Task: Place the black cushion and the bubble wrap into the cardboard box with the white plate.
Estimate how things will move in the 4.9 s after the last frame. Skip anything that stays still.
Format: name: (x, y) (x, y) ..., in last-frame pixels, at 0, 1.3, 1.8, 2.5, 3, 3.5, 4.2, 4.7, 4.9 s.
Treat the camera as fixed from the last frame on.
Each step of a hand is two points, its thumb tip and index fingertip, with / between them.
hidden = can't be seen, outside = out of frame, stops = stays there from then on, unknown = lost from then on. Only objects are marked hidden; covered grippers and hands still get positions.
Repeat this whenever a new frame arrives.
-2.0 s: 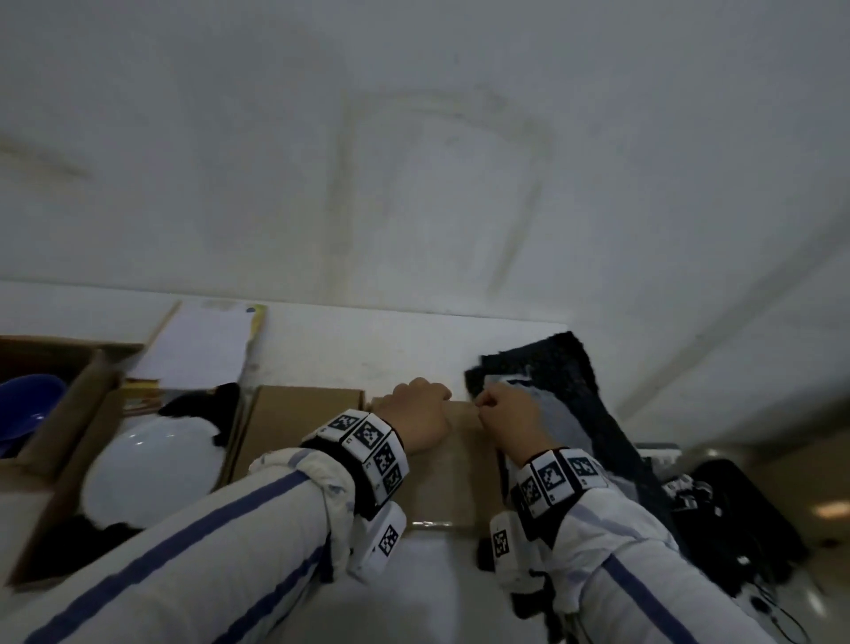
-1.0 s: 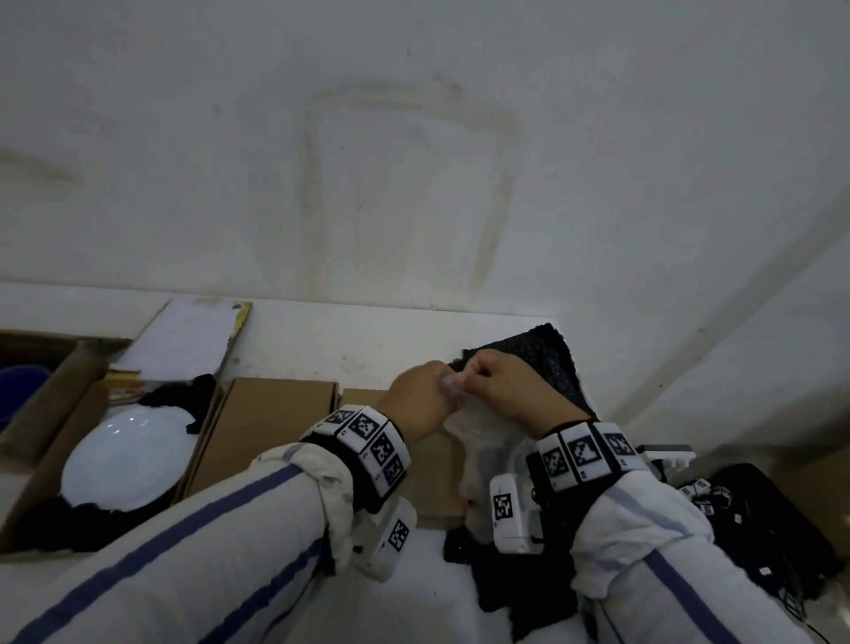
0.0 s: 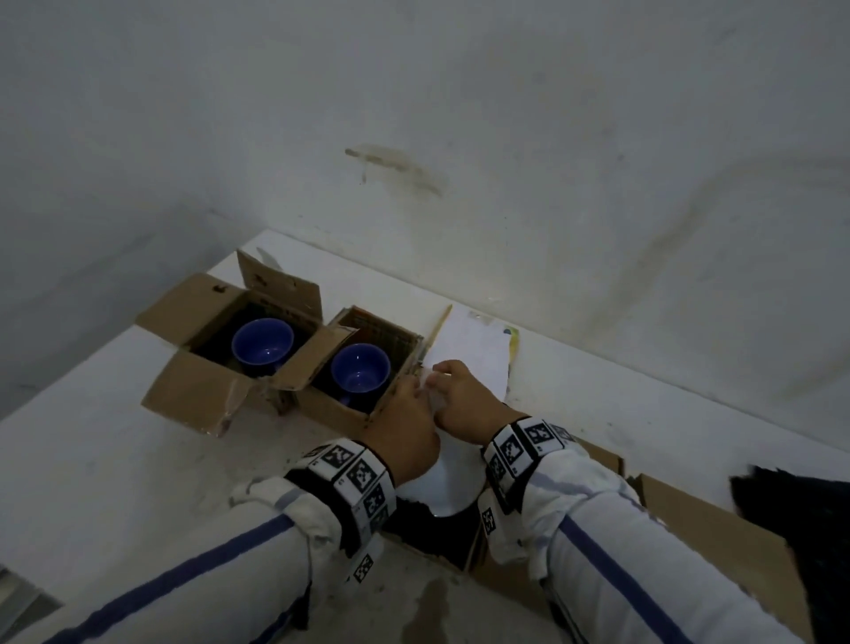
small black cushion piece: hidden hidden hidden (833, 564) (819, 587) (568, 465) (427, 450) stops
left hand: (427, 414)/(434, 392) (441, 430)/(436, 408) (590, 450)/(584, 432) (810, 588)/(811, 574) outside/(838, 543) (551, 477)/(549, 463) (405, 520)/(420, 463) (412, 476)/(412, 470) (407, 528)/(411, 482)
right hand: (434, 413)/(423, 384) (480, 434)/(479, 427) (607, 460)/(584, 440) outside/(838, 632) outside/(849, 565) (601, 447)/(597, 431) (428, 512)/(420, 515) (424, 512)/(422, 456) (415, 520)/(426, 455)

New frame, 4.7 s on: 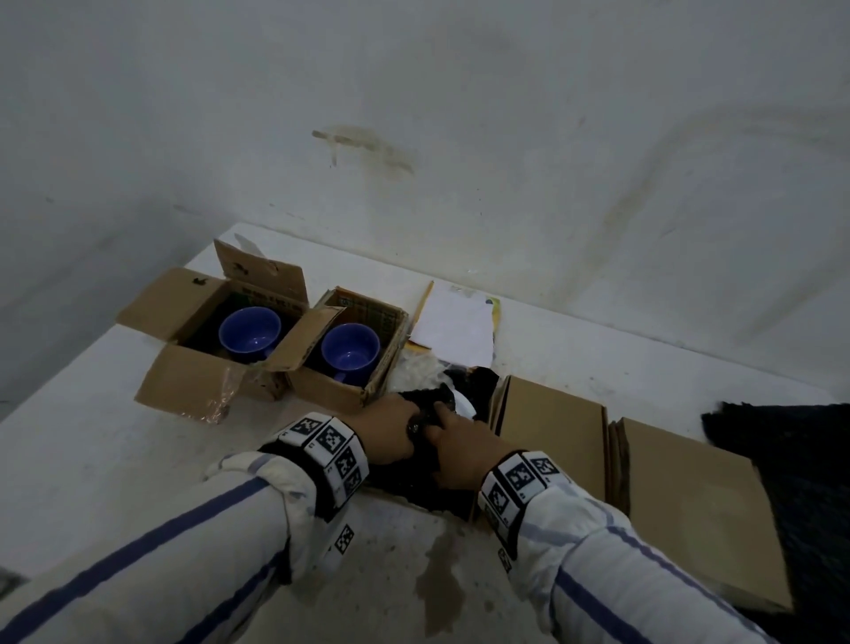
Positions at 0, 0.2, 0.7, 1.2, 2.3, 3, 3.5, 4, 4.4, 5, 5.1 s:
black cushion sheet: hidden hidden hidden hidden hidden (794, 493) (759, 467) (473, 363) (447, 412) (439, 419) (438, 419)
left hand: (413, 443)/(411, 438) (413, 489)/(412, 449) (405, 446)/(407, 431) (401, 457)/(410, 427) (700, 469)/(700, 459) (776, 490)/(765, 459) (754, 410)/(746, 404) (453, 370)/(455, 360) (433, 424)/(433, 430) (422, 438)/(424, 384) (421, 441)/(424, 383)
right hand: (428, 475)/(420, 425) (420, 483)/(424, 424) (416, 481)/(424, 426) (426, 481)/(425, 411) (733, 468)/(712, 457) (823, 511)/(809, 489) (787, 442)/(770, 411) (515, 374)/(505, 368) (455, 449)/(487, 454) (452, 423)/(457, 373) (451, 423)/(458, 372)

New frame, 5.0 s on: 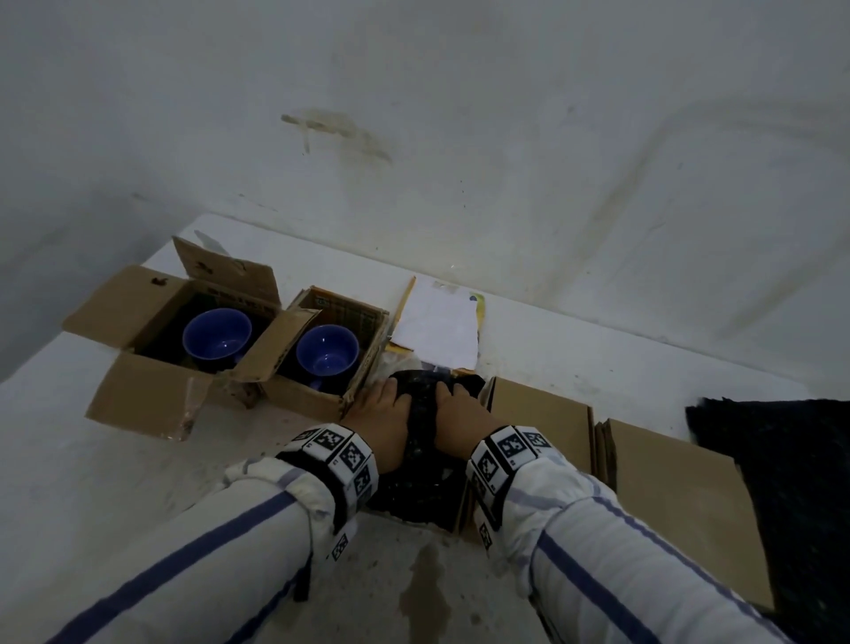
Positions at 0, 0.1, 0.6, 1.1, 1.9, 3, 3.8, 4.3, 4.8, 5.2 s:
black cushion sheet: (422, 425) (421, 425) (468, 434) (437, 425) (437, 425) (437, 425) hidden hidden hidden hidden
textured black cushion sheet: hidden hidden hidden hidden (849, 513) (486, 331) (410, 432) (415, 431) (461, 446) (457, 442)
left hand: (405, 446)/(406, 388) (404, 449)/(407, 387) (453, 411)/(451, 391) (710, 485)/(712, 466) (822, 459)/(785, 491) (415, 309)/(420, 297) (376, 451)/(381, 428) (383, 458)/(397, 386) (438, 423)/(436, 405) (670, 470)/(669, 456)
right hand: (436, 429)/(441, 376) (435, 429)/(442, 375) (507, 404)/(490, 397) (769, 480)/(744, 467) (846, 488)/(819, 488) (521, 364)/(509, 324) (429, 473)/(432, 455) (436, 487)/(426, 395) (470, 420)/(466, 384) (719, 457)/(697, 445)

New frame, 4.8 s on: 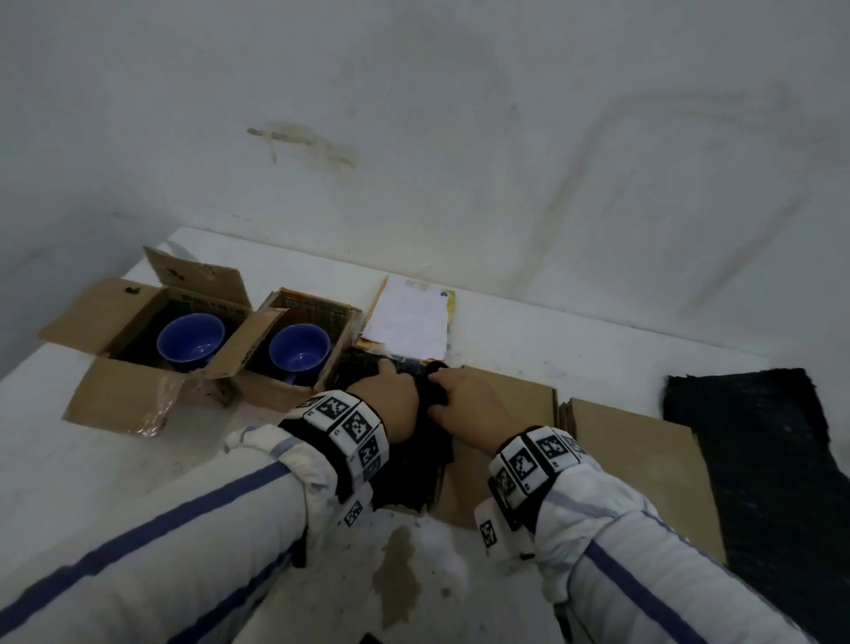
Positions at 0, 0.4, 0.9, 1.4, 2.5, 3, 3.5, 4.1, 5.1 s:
large black cushion sheet: hidden (812, 468) (788, 462) (827, 482) (532, 365) (386, 414) (372, 425) (373, 419) (378, 410)
left hand: (403, 408)/(402, 393) (622, 439)/(624, 427) (717, 474)/(714, 449) (794, 450)/(720, 466) (434, 281)/(434, 269) (340, 416)/(346, 406) (353, 427)/(353, 421) (369, 428)/(367, 369) (371, 423)/(355, 391)
right hand: (431, 403)/(428, 370) (666, 423)/(647, 414) (727, 495)/(726, 477) (771, 452)/(768, 455) (588, 320)/(573, 304) (447, 455)/(448, 452) (411, 440)/(426, 453) (390, 424)/(400, 396) (409, 407)/(416, 390)

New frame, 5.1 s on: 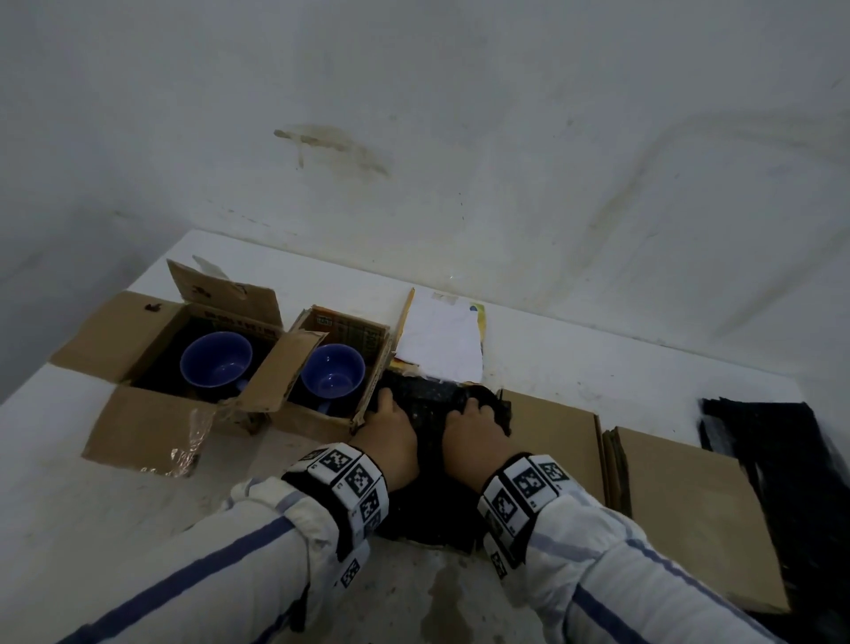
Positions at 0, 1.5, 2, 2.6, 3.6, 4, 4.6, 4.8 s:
left hand: (415, 453)/(393, 416) (414, 476)/(396, 403) (417, 492)/(397, 410) (413, 499)/(398, 409) (410, 491)/(396, 394) (413, 489)/(396, 392) (413, 493)/(413, 413) (388, 502)/(409, 418)
right hand: (452, 435)/(457, 414) (448, 479)/(445, 425) (490, 440)/(493, 447) (454, 456)/(460, 444) (451, 433)/(456, 445) (468, 473)/(489, 479) (468, 484)/(467, 459) (468, 495)/(464, 456)

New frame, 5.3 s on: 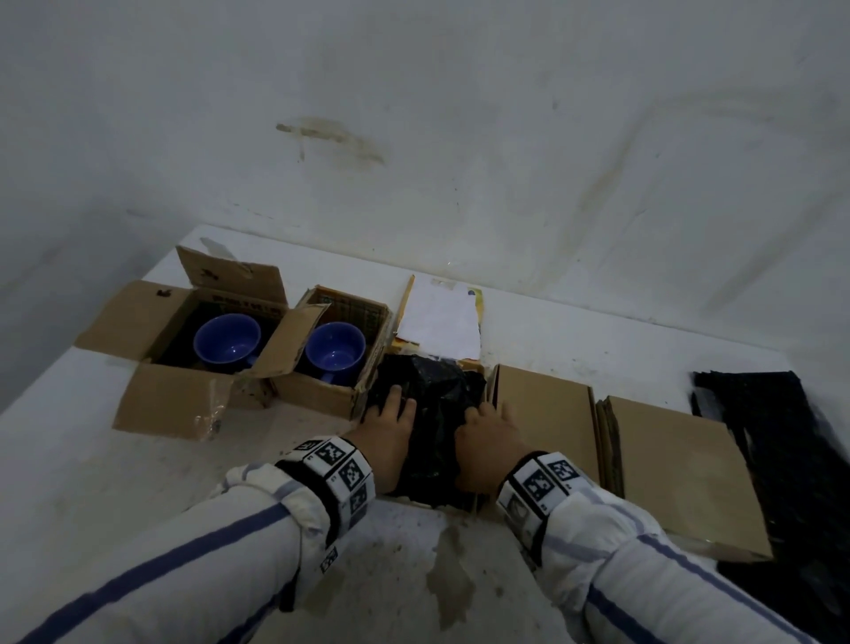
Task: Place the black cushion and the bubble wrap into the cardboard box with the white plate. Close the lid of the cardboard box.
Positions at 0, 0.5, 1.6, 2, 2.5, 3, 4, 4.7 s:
large black cushion sheet: (432, 428) (435, 428) (444, 436) (447, 436) (426, 454) stops
cardboard box with white-lined lid: (429, 434) (429, 434) (433, 428) (437, 426) (428, 438) (421, 444) (433, 455) (429, 470)
left hand: (391, 465)/(411, 396) (434, 463)/(417, 398) (425, 476)/(435, 384) (425, 476)/(435, 384) (414, 456)/(408, 392) (377, 450)/(372, 444) (409, 395)/(428, 411) (399, 519)/(404, 531)
right hand: (459, 465)/(466, 437) (460, 461)/(467, 451) (473, 344)/(479, 346) (473, 358)/(471, 352) (465, 379)/(465, 385) (484, 396)/(472, 377) (461, 486)/(444, 464) (478, 458)/(469, 479)

